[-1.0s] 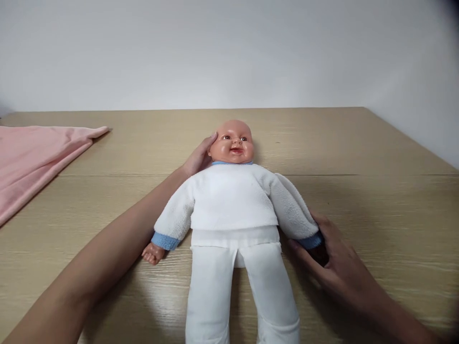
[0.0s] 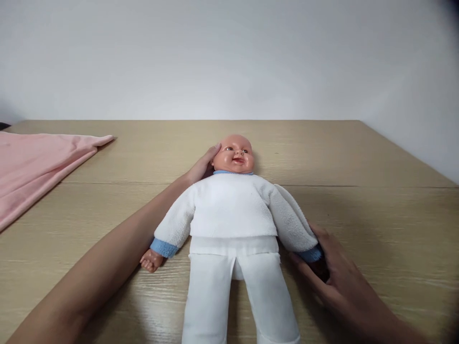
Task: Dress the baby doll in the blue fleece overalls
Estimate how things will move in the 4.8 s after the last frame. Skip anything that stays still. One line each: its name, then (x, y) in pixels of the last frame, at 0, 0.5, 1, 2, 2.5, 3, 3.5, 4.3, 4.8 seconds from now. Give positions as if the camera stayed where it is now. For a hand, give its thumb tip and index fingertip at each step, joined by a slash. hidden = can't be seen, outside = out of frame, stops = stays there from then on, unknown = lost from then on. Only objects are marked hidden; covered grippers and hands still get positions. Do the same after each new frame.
right hand: (293, 254)/(294, 225) (292, 254)/(293, 226) (292, 254)/(293, 225) outside outside outside unknown

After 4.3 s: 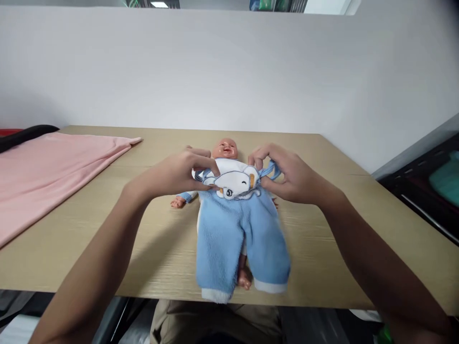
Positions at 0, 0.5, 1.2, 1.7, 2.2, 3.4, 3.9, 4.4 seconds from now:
blue fleece overalls: (239, 225) (233, 213) (236, 211) (233, 211) (235, 197) (231, 282) (226, 280) (223, 273)
left hand: (221, 190)/(219, 182) (224, 151)/(223, 153) (222, 186)/(220, 180) (211, 208)/(203, 200) (212, 207)/(213, 189) (207, 273)/(204, 273) (201, 269)/(203, 260) (202, 259)/(205, 244)
right hand: (262, 178)/(259, 171) (245, 213)/(238, 201) (249, 209)/(245, 204) (253, 231)/(248, 219) (243, 224)/(228, 213) unknown

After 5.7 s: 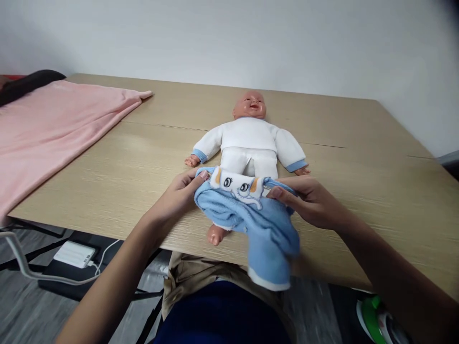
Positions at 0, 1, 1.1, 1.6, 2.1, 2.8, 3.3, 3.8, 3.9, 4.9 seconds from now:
blue fleece overalls: (251, 216) (278, 235) (274, 246) (276, 228) (281, 216) (284, 232) (278, 233) (274, 224) (275, 216) (272, 208)
left hand: (212, 172)/(217, 184) (266, 256)/(266, 238) (259, 264)/(253, 248) (276, 219)/(287, 213) (277, 220)/(276, 222) (270, 229)/(274, 220) (265, 229)/(266, 219) (266, 228)/(265, 216) (266, 226)/(267, 212) (275, 222)/(266, 196)
right hand: (269, 190)/(285, 207) (297, 228)/(270, 210) (299, 272)/(275, 246) (297, 248)/(279, 239) (284, 244)/(272, 211) (287, 239)/(278, 230) (286, 237)/(276, 221) (273, 236)/(284, 221) (280, 229)/(294, 210) (295, 222)/(288, 199)

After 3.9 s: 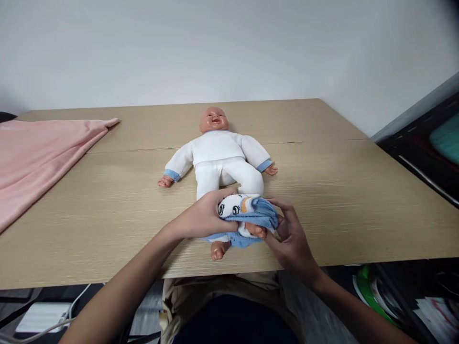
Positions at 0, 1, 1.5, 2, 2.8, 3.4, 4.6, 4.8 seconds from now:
blue fleece overalls: (248, 217) (244, 210) (236, 211) (229, 195) (225, 180) (225, 183) (228, 178) (230, 177)
left hand: (240, 228)/(239, 215) (246, 223)/(237, 200) (206, 232)/(199, 223) (201, 185)/(196, 183) (210, 150)/(204, 158) (197, 166)/(199, 164) (202, 150)/(200, 155) (205, 145)/(208, 151)
right hand: (255, 228)/(264, 207) (267, 218)/(258, 198) (256, 181)/(255, 184) (241, 165)/(246, 165) (237, 152)/(246, 154) (251, 164)/(245, 163) (247, 147)/(249, 152) (244, 136)/(243, 146)

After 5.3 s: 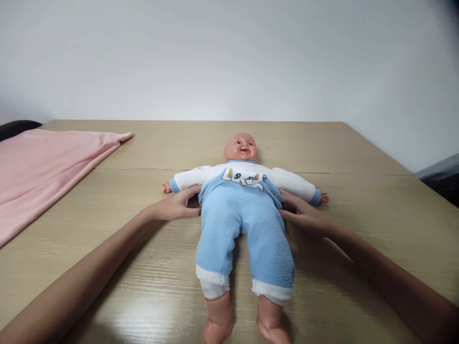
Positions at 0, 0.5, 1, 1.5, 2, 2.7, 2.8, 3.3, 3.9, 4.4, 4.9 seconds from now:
blue fleece overalls: (243, 220) (248, 216) (244, 214) (236, 215) (234, 217) (229, 215) (228, 215) (234, 217) (239, 221) (244, 221) (245, 224)
left hand: (208, 212)/(214, 197) (218, 201)/(214, 197) (205, 177)/(208, 184) (197, 174)/(195, 176) (194, 175)/(194, 176) (183, 179)/(181, 180) (184, 166)/(181, 170) (198, 162)/(195, 168) (203, 159)/(202, 163) (216, 161)/(214, 165) (223, 166)/(222, 165)
right hand: (271, 215)/(267, 207) (274, 193)/(264, 184) (277, 190)/(275, 191) (277, 176)/(278, 174) (191, 178)/(181, 174) (213, 179)/(200, 168) (207, 179)/(200, 173) (204, 162)/(209, 170) (208, 161)/(212, 166) (226, 160)/(228, 161) (226, 168)/(234, 167)

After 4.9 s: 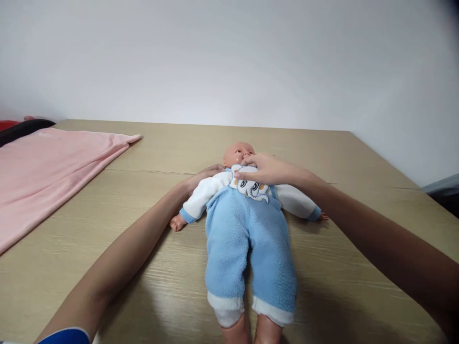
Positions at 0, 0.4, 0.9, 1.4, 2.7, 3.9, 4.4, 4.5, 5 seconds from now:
left hand: (228, 172)/(227, 171) (221, 190)/(222, 174) (211, 197)/(207, 180) (278, 186)/(276, 176) (281, 198)/(280, 191) (275, 178)/(270, 178) (265, 171)/(262, 170) (263, 170)/(262, 170) (250, 171)/(255, 167)
right hand: (232, 175)/(240, 174) (249, 174)/(245, 170) (258, 174)/(256, 174) (297, 213)/(298, 190) (290, 189)/(290, 186) unknown

